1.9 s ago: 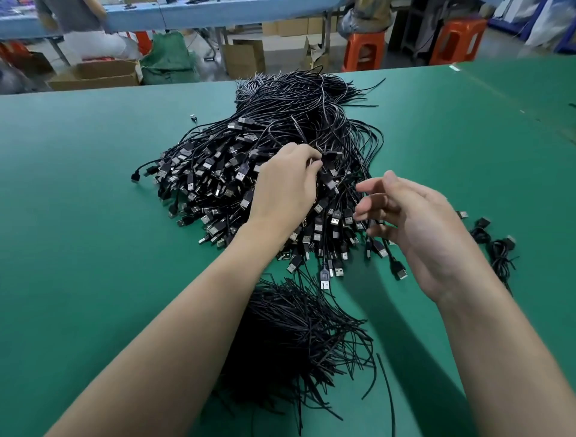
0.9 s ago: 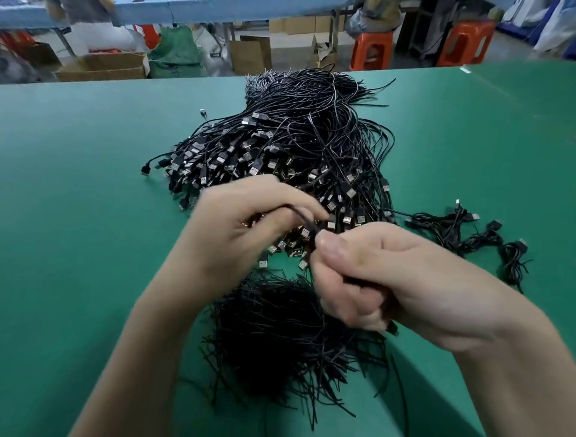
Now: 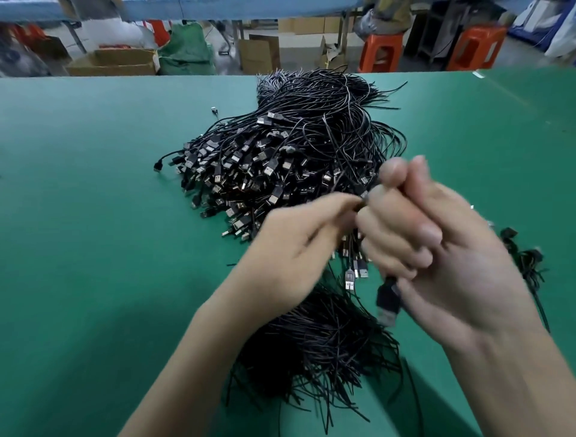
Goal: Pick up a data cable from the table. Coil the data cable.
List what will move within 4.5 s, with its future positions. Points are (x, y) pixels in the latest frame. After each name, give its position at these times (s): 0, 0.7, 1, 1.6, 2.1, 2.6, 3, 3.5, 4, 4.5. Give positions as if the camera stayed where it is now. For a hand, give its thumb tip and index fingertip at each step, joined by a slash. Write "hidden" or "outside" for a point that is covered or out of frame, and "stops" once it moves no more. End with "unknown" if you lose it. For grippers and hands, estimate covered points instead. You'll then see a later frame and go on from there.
black USB data cable: (383, 270) (391, 294) (420, 170) (345, 228) (335, 225) (321, 183) (365, 206) (361, 193) (320, 204) (324, 195)
left hand: (347, 206)/(374, 222) (341, 212)/(375, 214) (361, 244)/(355, 263) (340, 224)/(344, 200) (326, 209)/(325, 219) (292, 168)/(296, 168) (357, 223)/(357, 214) (345, 202)/(358, 195) (333, 193)/(328, 244) (325, 197)/(348, 202)
right hand: (403, 164)/(377, 182) (383, 187)/(352, 194) (396, 179)/(367, 169) (336, 239)/(315, 272) (333, 224)/(333, 246) (349, 192)/(330, 224) (377, 186)/(344, 196) (357, 201)/(347, 220) (335, 232)/(330, 228) (323, 223)/(321, 248)

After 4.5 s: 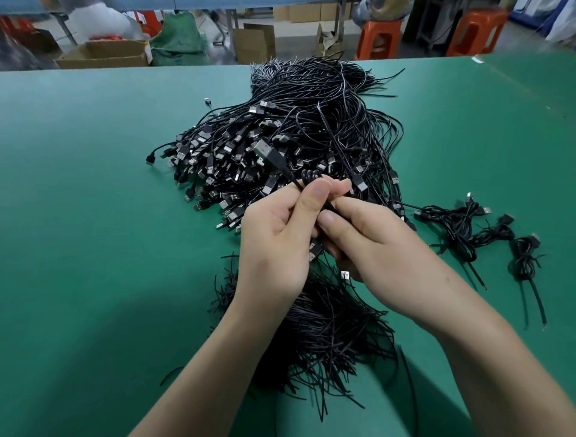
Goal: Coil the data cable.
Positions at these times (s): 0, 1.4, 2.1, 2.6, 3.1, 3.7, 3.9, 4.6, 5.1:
black USB data cable: (315, 182) (361, 168) (306, 199) (327, 180) (324, 191) (331, 183) (331, 186) (323, 200) (320, 200)
black twist tie: hidden hidden (292, 209) (318, 196) (319, 204) (340, 219) (344, 219) (340, 219) (328, 202)
left hand: (316, 184)/(340, 189) (318, 293)/(310, 294) (276, 189)/(287, 188) (301, 192)/(316, 212) (311, 197)/(325, 206) (323, 208)/(331, 188) (328, 207)/(334, 205) (334, 205)/(341, 217) (318, 195)/(324, 220)
right hand: (315, 211)/(313, 237) (363, 177)/(373, 216) (310, 212)/(305, 251) (329, 194)/(322, 232) (325, 200)/(333, 234) (332, 192)/(341, 234) (332, 197)/(342, 236) (323, 223)/(332, 251) (321, 212)/(314, 240)

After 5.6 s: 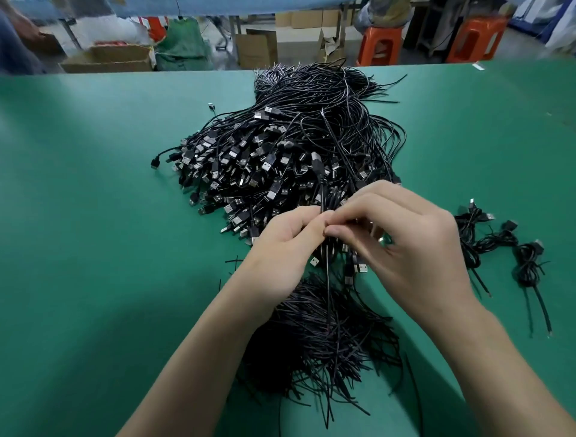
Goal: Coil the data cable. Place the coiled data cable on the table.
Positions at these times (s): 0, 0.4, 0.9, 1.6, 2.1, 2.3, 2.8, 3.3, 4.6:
black USB data cable: (324, 209) (345, 201) (336, 198) (341, 204) (353, 224) (324, 245) (353, 237) (362, 227) (468, 228)
black twist tie: (327, 223) (355, 206) (347, 209) (349, 211) hidden hidden hidden hidden hidden
left hand: (328, 208)/(338, 235) (344, 211)/(350, 217) (339, 216)/(306, 155) (356, 232)/(334, 186) (337, 227)/(359, 213) (340, 217)/(346, 215) (328, 221)/(346, 215) (322, 225)/(350, 204) (406, 268)/(374, 284)
right hand: (333, 215)/(336, 217) (357, 193)/(357, 203) (348, 196)/(352, 207) (355, 194)/(352, 203) (353, 195)/(350, 205) (349, 199)/(347, 208) (342, 212)/(345, 216) (359, 202)/(357, 203) (378, 185)/(326, 222)

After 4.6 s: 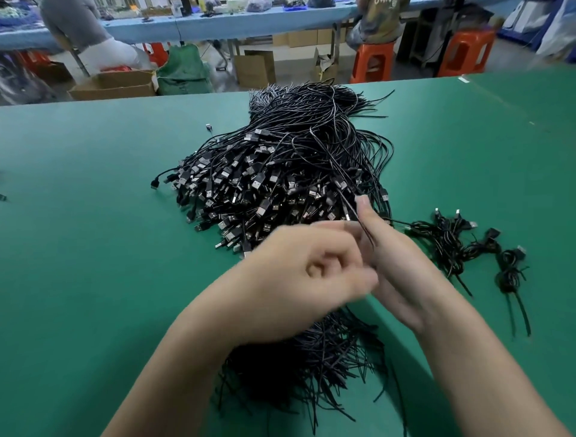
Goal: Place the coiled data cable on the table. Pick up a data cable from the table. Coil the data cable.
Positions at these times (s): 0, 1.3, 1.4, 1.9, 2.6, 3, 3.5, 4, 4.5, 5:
black USB data cable: (364, 230) (402, 227) (395, 232) (341, 291) (360, 232) (357, 196) (313, 241) (296, 263) (292, 251) (300, 229)
left hand: (373, 277)/(346, 293) (352, 250)/(355, 247) (342, 242)/(337, 259) (319, 242)/(341, 258) (310, 231)/(339, 238) (315, 242)/(317, 265) (305, 235)/(320, 217) (302, 226)/(302, 243) (287, 217)/(291, 225) (289, 215)/(296, 217)
right hand: (355, 200)/(310, 236) (400, 178)/(358, 171) (393, 182)/(356, 175) (347, 193)/(310, 206) (351, 189)/(317, 225) (339, 204)/(326, 224) (307, 244)/(302, 289) (306, 226)/(309, 269) (300, 229)/(295, 257) (295, 234)/(307, 266)

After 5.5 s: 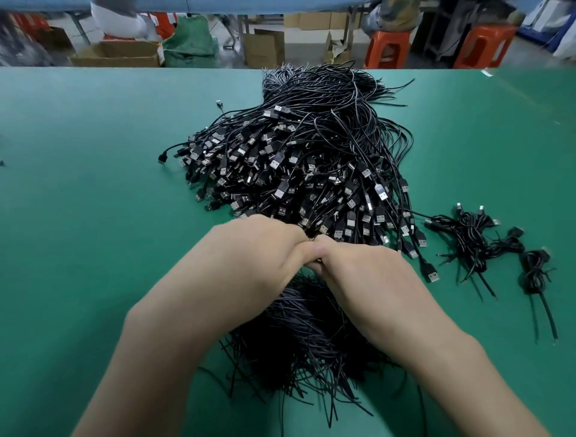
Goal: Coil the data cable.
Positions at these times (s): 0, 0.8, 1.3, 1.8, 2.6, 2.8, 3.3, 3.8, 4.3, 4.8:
black USB data cable: (319, 259) (339, 244) (314, 261) (354, 185) (332, 222) (332, 222) (340, 201) (328, 206) (328, 188) (359, 190)
left hand: (324, 236)/(299, 266) (334, 232)/(319, 261) (324, 242)/(311, 283) (336, 190)/(342, 240) (333, 199)/(338, 220) (332, 199)/(334, 225) (335, 204)/(350, 220) (339, 204)/(351, 227) (339, 192)/(359, 204) (310, 300)/(300, 294)
right hand: (320, 253)/(314, 259) (340, 249)/(351, 269) (310, 260)/(324, 261) (343, 201)/(327, 232) (330, 215)/(321, 248) (331, 214)/(318, 246) (332, 227)/(338, 262) (331, 227)/(320, 262) (336, 215)/(311, 224) (365, 203)/(373, 239)

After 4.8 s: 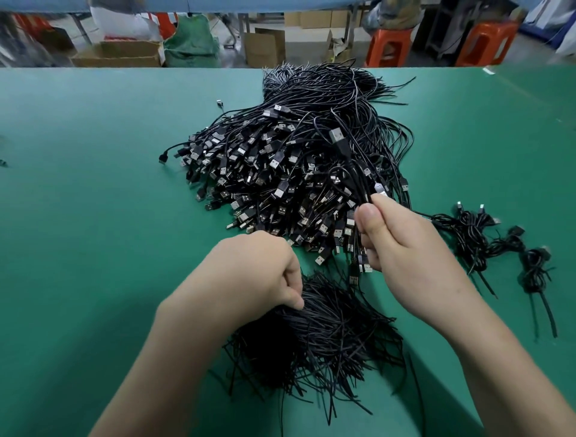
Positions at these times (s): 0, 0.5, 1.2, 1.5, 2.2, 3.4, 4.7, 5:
black USB data cable: (358, 189) (358, 189) (357, 190) (357, 190) (349, 195) (345, 203) (334, 211) (327, 215)
black twist tie: hidden hidden hidden (296, 278) (320, 218) (355, 244) (348, 218) (349, 215)
left hand: (309, 299)/(300, 293) (302, 297)/(298, 294) (292, 278)/(288, 289) (304, 265)/(298, 275) (317, 199)/(344, 205) (339, 232)/(340, 224) (342, 216)/(337, 246) (337, 222)/(349, 228)
right hand: (364, 202)/(372, 238) (361, 203)/(375, 237) (360, 206)/(373, 241) (358, 206)/(370, 241) (350, 204)/(356, 243) (350, 210)/(355, 253) (342, 228)/(329, 259) (344, 218)/(335, 219)

